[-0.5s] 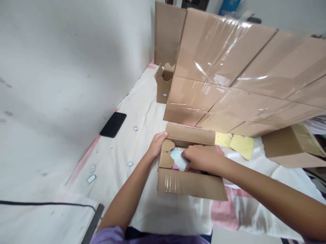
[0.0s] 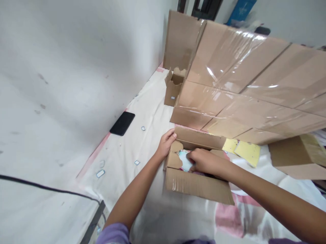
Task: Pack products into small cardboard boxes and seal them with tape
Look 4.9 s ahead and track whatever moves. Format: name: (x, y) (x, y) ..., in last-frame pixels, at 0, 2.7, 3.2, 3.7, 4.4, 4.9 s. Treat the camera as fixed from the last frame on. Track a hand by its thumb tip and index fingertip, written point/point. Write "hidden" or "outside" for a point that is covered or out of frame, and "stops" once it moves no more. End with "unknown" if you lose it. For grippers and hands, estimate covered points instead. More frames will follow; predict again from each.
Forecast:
white tape dispenser: hidden (274, 215) (274, 215) (274, 215) (257, 192) (257, 190)

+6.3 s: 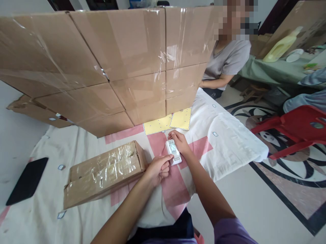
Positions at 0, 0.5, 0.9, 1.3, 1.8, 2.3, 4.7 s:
white tape dispenser: (173, 152) (173, 152) (173, 153) (172, 155) (171, 156) (172, 155) (172, 158)
left hand: (175, 154)/(172, 160) (181, 154)/(175, 159) (182, 158)/(178, 161) (185, 161)/(181, 167) (186, 168)/(182, 174) (183, 167)/(182, 173) unknown
right hand: (171, 132)/(169, 137) (171, 132)/(169, 137) (168, 135)/(167, 141) (167, 135)/(169, 145) (167, 135)/(170, 144) (167, 135)/(169, 143) (171, 139)/(169, 144)

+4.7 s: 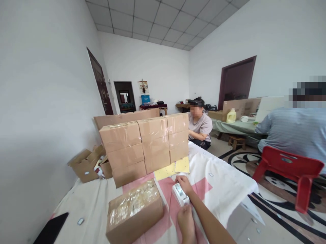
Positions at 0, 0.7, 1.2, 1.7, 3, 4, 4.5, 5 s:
strip of clear tape: hidden hidden hidden hidden (187, 208) (183, 213) (172, 219) (160, 224)
right hand: (177, 176)/(176, 183) (176, 178)/(176, 183) (189, 184)/(189, 190) (187, 201)/(186, 207) (187, 206)/(188, 214) (184, 218)/(182, 222) (174, 221)/(174, 230) (165, 227)/(164, 232)

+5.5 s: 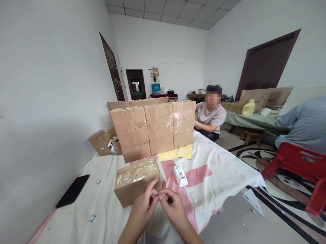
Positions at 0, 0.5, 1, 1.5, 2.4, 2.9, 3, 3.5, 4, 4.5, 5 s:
strip of clear tape: (158, 195) (155, 194) (146, 177) (146, 165) hidden hidden hidden hidden hidden hidden hidden
left hand: (156, 195)/(156, 181) (154, 195)/(154, 179) (138, 188)/(137, 178) (147, 179)/(150, 171) (147, 179)/(149, 173) (148, 180)/(149, 174) (148, 180)/(149, 174) (147, 180)/(149, 174) (147, 181)/(148, 174) (147, 180)/(148, 173) (149, 179)/(150, 169)
right hand: (159, 196)/(158, 196) (157, 196)/(156, 198) (155, 169)/(155, 172) (146, 164)/(146, 164) (146, 166)/(147, 163) (147, 166)/(147, 161) (148, 165)/(147, 160) (156, 169)/(148, 163) (153, 168)/(147, 166) (152, 166)/(147, 166) (152, 165)/(146, 166)

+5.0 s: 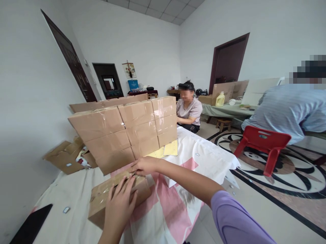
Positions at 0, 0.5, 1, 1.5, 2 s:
small taped cardboard box: (119, 195) (119, 192) (118, 197) (154, 199) (199, 141)
left hand: (133, 190)/(134, 178) (133, 191)/(133, 179) (130, 203)/(134, 188) (131, 222)/(138, 210) (81, 221)/(86, 210)
right hand: (136, 173)/(129, 175) (139, 188)/(135, 161) (138, 211)/(139, 170) (176, 208)/(181, 181) (198, 145)/(210, 138)

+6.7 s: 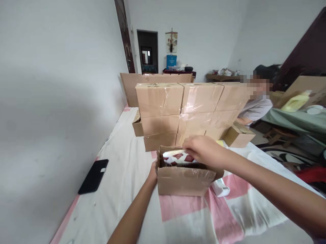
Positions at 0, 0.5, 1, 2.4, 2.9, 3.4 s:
small taped cardboard box: hidden hidden hidden (182, 175) (183, 177) (185, 168)
white packet with red pattern: (179, 157) (180, 176) (183, 172) hidden hidden hidden
right hand: (188, 151)/(188, 156) (192, 175)/(193, 182) (223, 183)/(222, 183) (203, 181)/(204, 169) (228, 192)/(228, 205) (227, 183)/(230, 190)

